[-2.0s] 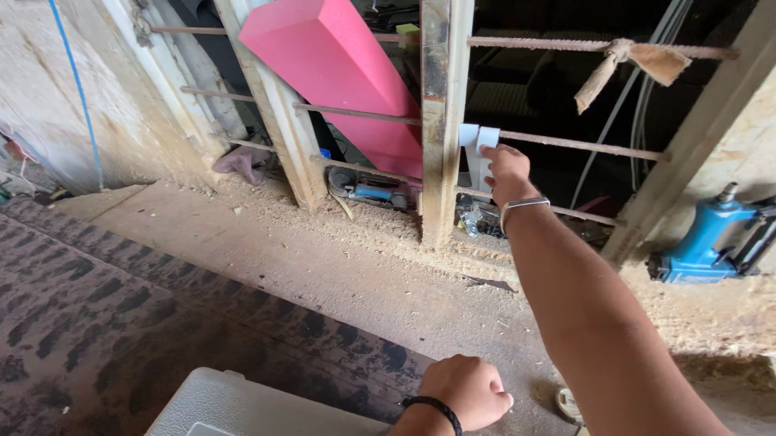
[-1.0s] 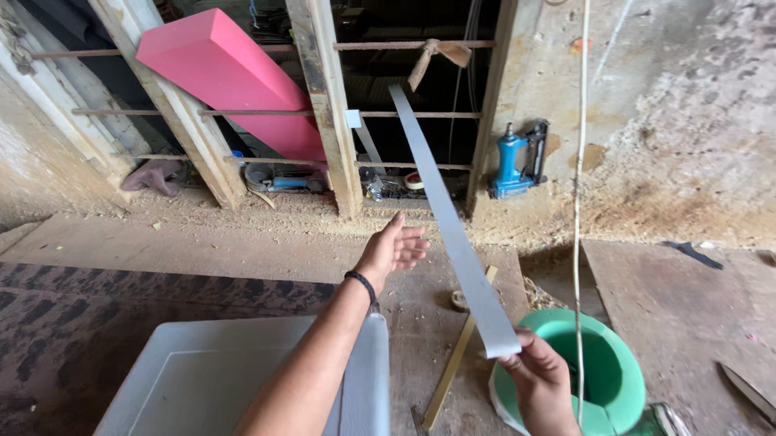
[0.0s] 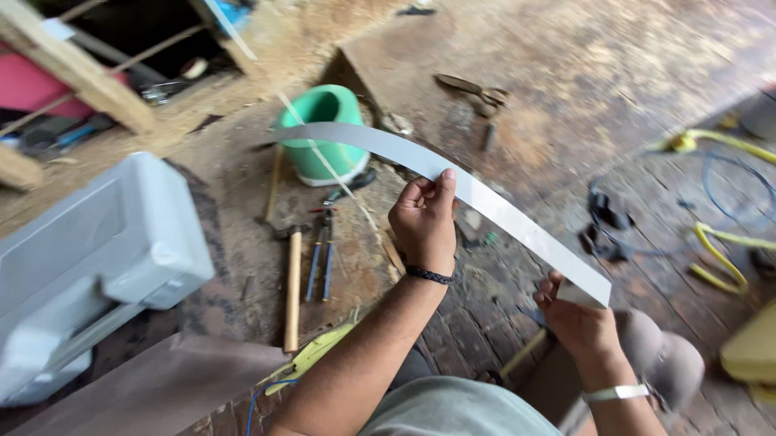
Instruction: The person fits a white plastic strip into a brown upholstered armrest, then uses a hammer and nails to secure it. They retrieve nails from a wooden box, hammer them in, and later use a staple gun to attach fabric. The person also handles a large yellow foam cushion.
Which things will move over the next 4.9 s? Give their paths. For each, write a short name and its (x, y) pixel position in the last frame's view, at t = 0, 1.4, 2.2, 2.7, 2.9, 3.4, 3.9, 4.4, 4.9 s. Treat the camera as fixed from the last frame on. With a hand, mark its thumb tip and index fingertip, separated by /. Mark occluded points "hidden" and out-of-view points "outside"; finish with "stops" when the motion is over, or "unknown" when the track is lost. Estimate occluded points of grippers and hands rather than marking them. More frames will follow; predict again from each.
white plastic strip: (461, 184) (641, 362) (666, 373) (640, 397) (624, 407) (629, 394) (610, 409) (613, 415) (620, 408)
left hand: (450, 175)/(449, 185) (663, 349)/(662, 355) (631, 368)/(649, 365) (612, 420)/(636, 404) (607, 408)/(629, 393) (604, 426)/(633, 398) (607, 430)/(633, 407) outside/(624, 419) outside/(627, 417)
right hand: (583, 292)/(566, 272) outside (644, 403)/(646, 408) outside outside outside outside outside outside

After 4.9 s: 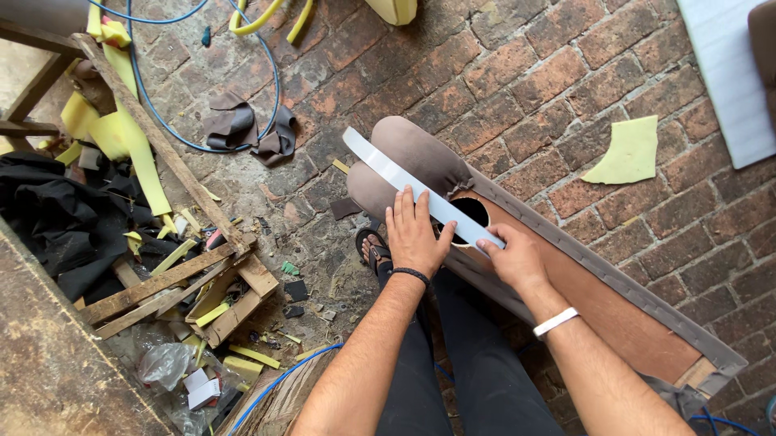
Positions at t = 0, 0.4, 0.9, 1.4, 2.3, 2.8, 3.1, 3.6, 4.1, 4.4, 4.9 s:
white plastic strip: (415, 187) (455, 221) (515, 266) (516, 260) (516, 260) hidden hidden hidden hidden hidden hidden
left hand: (452, 223)/(421, 189) (449, 229)/(422, 192) (458, 255)/(443, 219) (457, 273)/(446, 240) outside/(202, 377) outside outside outside outside outside outside
right hand: (480, 242)/(488, 232) (604, 334)/(612, 328) (678, 380)/(695, 373) (553, 314)/(568, 303) outside/(142, 434) outside outside outside outside outside outside

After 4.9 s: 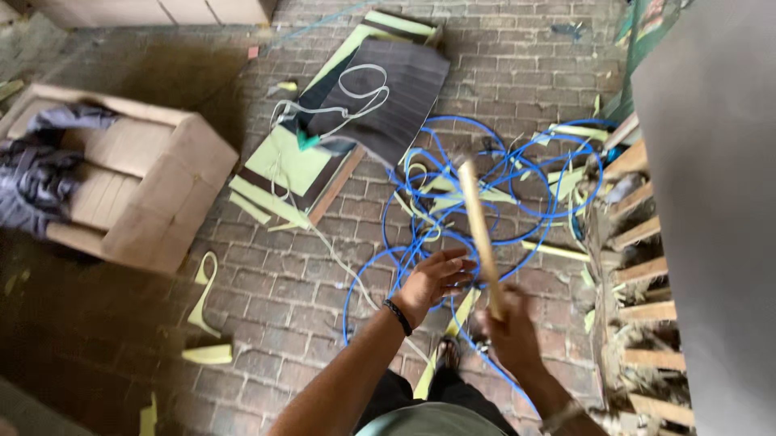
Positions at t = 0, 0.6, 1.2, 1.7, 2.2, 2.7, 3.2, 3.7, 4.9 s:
wooden-handled hammer: (480, 236) (481, 92) (542, 16) outside outside outside outside outside outside
left hand: (454, 263)/(462, 254) (366, 109)/(377, 111) outside outside outside outside outside outside outside
right hand: (483, 311)/(502, 289) (467, 117)/(471, 121) (531, 9)/(531, 12) outside outside outside outside outside outside

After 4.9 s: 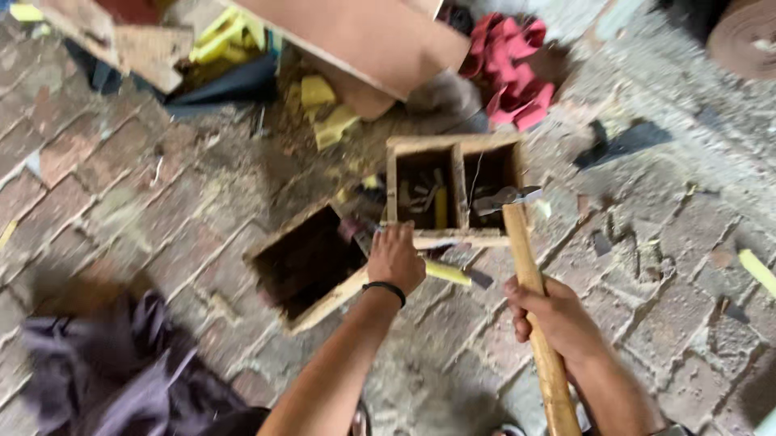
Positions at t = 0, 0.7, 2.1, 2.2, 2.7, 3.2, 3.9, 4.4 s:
wooden-handled hammer: (533, 309) (562, 374) (572, 401) (572, 394) (577, 357) (562, 325) (563, 428) hidden
two-compartment wooden box: (455, 190) (457, 251) stops
small metal nails: hidden hidden hidden (454, 269) (456, 265) (506, 279) hidden hidden
left hand: (416, 249)/(408, 219) (436, 276)/(432, 274) (443, 277)/(446, 270) (446, 275)/(443, 270) (451, 274)/(458, 254) (501, 293)/(521, 278) (507, 327)/(503, 331) unknown
right hand: (508, 287)/(509, 294) (524, 355)/(542, 362) (531, 380)/(546, 383) (532, 371)/(545, 375) (535, 338)/(542, 340) (530, 318)/(540, 315) (539, 405)/(540, 397) unknown

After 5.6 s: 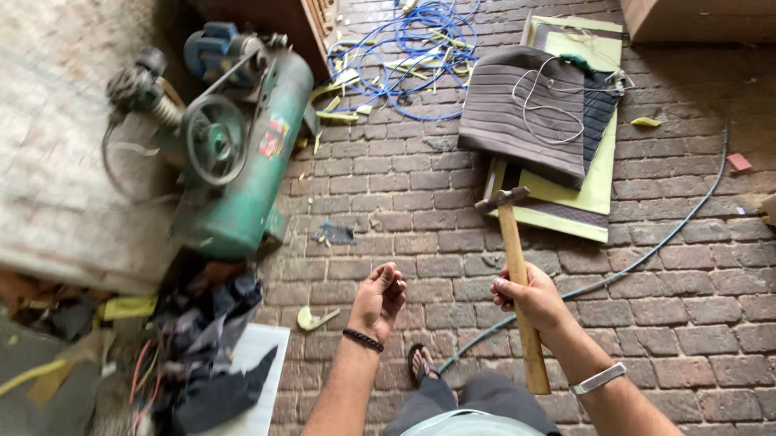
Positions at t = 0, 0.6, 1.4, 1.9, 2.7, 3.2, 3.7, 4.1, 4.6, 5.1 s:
wooden-handled hammer: (520, 288) (492, 85) outside outside outside outside outside outside outside outside
left hand: (386, 267)/(390, 269) (387, 45)/(395, 52) outside outside outside outside outside outside outside outside
right hand: (498, 281)/(503, 275) (478, 76)/(483, 77) outside outside outside outside outside outside outside outside

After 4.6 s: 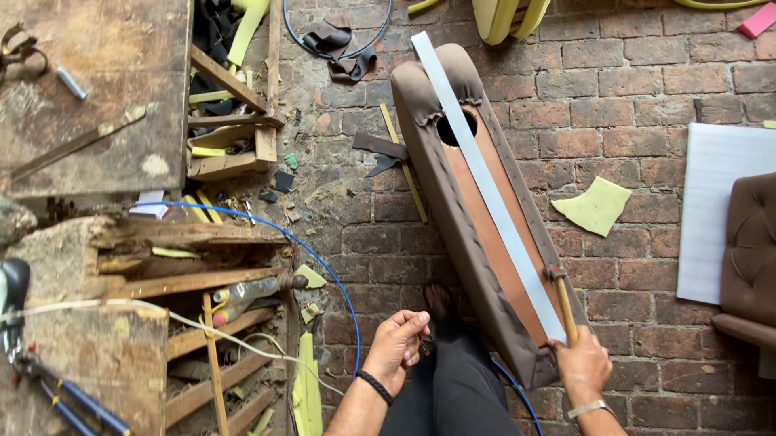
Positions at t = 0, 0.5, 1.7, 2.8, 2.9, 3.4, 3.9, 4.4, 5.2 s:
white plastic strip: (485, 182) (450, 123) (421, 61) (424, 63) (424, 63) (425, 61) stops
wooden-handled hammer: (567, 317) (528, 220) (464, 101) (462, 91) (463, 92) (459, 92) (495, 164) (487, 153) (485, 151)
left hand: (420, 315)/(418, 327) (435, 227)/(435, 233) (425, 185)/(433, 186) (442, 118)/(445, 114) (446, 117)/(446, 112) (439, 125)/(446, 120) stops
right hand: (547, 339)/(575, 334) (500, 230)/(514, 228) (444, 116)/(463, 97) (438, 110)/(456, 87) (440, 109)/(456, 86) (436, 111)/(455, 85) (495, 178)/(498, 181) (486, 159)/(484, 169) (484, 157)/(484, 169)

